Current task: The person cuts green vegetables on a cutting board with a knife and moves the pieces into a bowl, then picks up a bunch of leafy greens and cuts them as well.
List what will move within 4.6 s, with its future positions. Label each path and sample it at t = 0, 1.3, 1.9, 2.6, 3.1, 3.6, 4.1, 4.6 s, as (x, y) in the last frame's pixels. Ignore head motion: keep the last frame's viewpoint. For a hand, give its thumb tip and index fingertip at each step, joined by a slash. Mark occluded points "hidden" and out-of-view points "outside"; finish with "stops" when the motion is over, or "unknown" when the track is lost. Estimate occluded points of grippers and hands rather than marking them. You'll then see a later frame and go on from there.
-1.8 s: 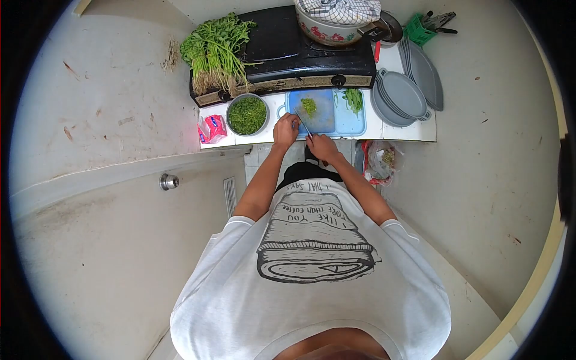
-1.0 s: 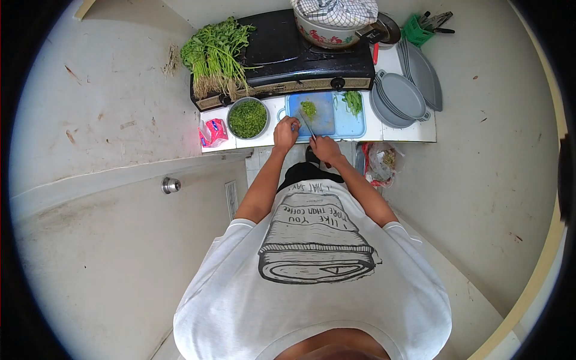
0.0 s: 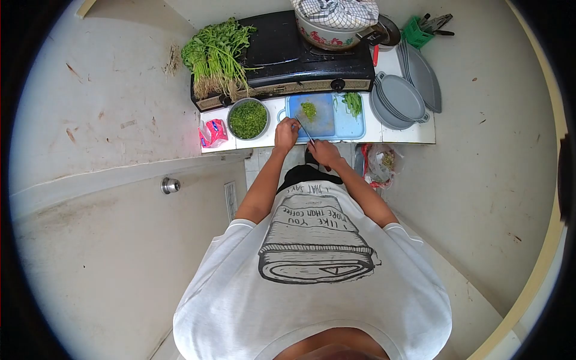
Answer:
right hand: (308, 144)/(316, 149) (307, 141)/(313, 139) stops

